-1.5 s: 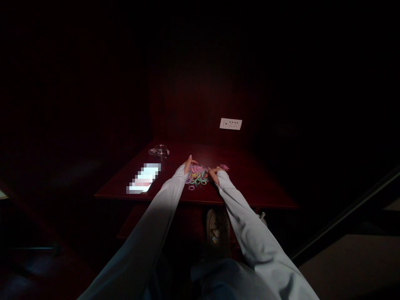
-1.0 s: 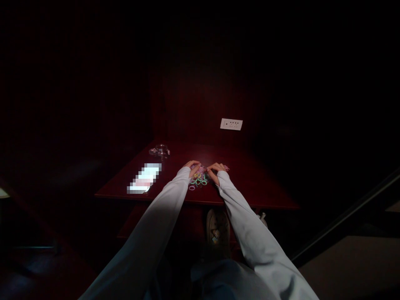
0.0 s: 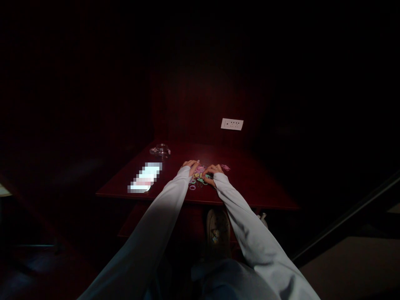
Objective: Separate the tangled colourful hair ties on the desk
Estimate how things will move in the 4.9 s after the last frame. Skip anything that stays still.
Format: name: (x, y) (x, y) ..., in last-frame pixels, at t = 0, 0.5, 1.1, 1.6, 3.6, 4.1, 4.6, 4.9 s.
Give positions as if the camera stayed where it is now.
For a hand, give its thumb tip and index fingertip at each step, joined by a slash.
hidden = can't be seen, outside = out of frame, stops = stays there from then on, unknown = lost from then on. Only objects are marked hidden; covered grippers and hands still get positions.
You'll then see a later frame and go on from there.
pink hair tie: hidden hidden hidden hidden (206, 170) (217, 169) (227, 167) (225, 167)
left hand: (197, 161)/(200, 166) (196, 161)/(200, 165) (197, 161)/(200, 166) (197, 162)/(201, 166) (203, 169)/(201, 172) (203, 169)/(201, 173) (199, 168)/(199, 169) (196, 163)/(197, 165)

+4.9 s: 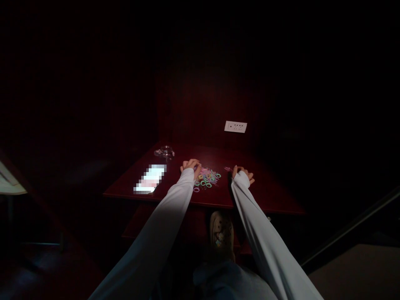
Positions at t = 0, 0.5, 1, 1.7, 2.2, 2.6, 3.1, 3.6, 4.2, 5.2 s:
left hand: (199, 166)/(201, 167) (192, 159)/(197, 166) (198, 163)/(200, 168) (197, 163)/(199, 172) (196, 166)/(199, 171) (196, 169)/(195, 172) (194, 171)/(197, 168) (198, 174)/(198, 172) (198, 173)/(199, 172) (200, 172)/(201, 172)
right hand: (236, 165)/(234, 169) (212, 168)/(210, 167) (211, 162)/(204, 170) (213, 162)/(204, 171) (205, 166)/(201, 174) (204, 168)/(203, 174) (202, 175)/(200, 169) (201, 174)/(201, 170) (202, 173)/(202, 171) (207, 168)/(206, 170)

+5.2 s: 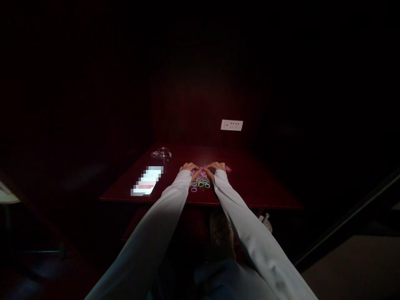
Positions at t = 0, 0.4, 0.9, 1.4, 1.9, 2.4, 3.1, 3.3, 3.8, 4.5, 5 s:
right hand: (205, 168)/(204, 169) (203, 169)/(203, 169) (206, 165)/(203, 168) (202, 169)/(201, 170) (204, 168)/(203, 171) (204, 167)/(203, 171) (204, 169)/(203, 169) (201, 172)/(200, 171) (200, 170)/(201, 172) (200, 175)/(199, 173) (201, 171)/(201, 173)

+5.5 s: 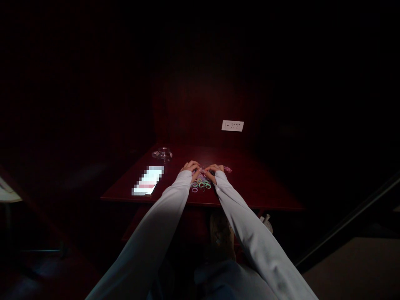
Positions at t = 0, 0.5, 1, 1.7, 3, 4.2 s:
pink hair tie: (202, 171) (204, 169) (203, 171) (203, 171) (230, 169) hidden
right hand: (202, 170)/(202, 172) (205, 168)/(203, 171) (202, 170)/(203, 173) (203, 171)/(202, 171) (233, 167)/(233, 169) (208, 163)/(201, 175)

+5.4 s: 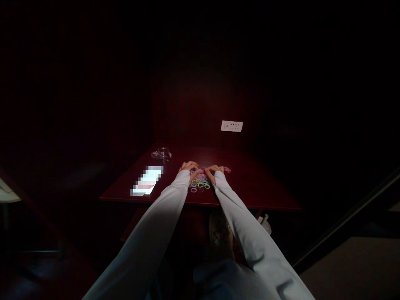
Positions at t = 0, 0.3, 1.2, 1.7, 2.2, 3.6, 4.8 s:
pink hair tie: (204, 171) (201, 171) (227, 168) hidden hidden hidden hidden
left hand: (198, 170)/(198, 172) (198, 170)/(198, 172) (197, 170)/(197, 173) (186, 162)/(188, 167) (191, 164)/(195, 169) (198, 174)/(198, 174) (198, 174)/(199, 174)
right hand: (204, 167)/(203, 174) (200, 170)/(201, 173) (230, 164)/(228, 167) (225, 165)/(223, 165) (202, 176)/(200, 170) (202, 169)/(200, 170) (207, 164)/(206, 167)

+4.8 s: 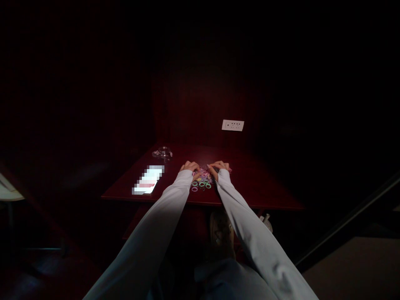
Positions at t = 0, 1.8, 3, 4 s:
pink hair tie: (207, 167) (228, 169) (228, 169) hidden
left hand: (199, 173)/(200, 173) (195, 165)/(198, 167) (195, 167)/(197, 168) (190, 164)/(193, 165)
right hand: (208, 163)/(207, 166) (243, 163)/(234, 167) (237, 164)/(231, 170) (221, 165)/(221, 169)

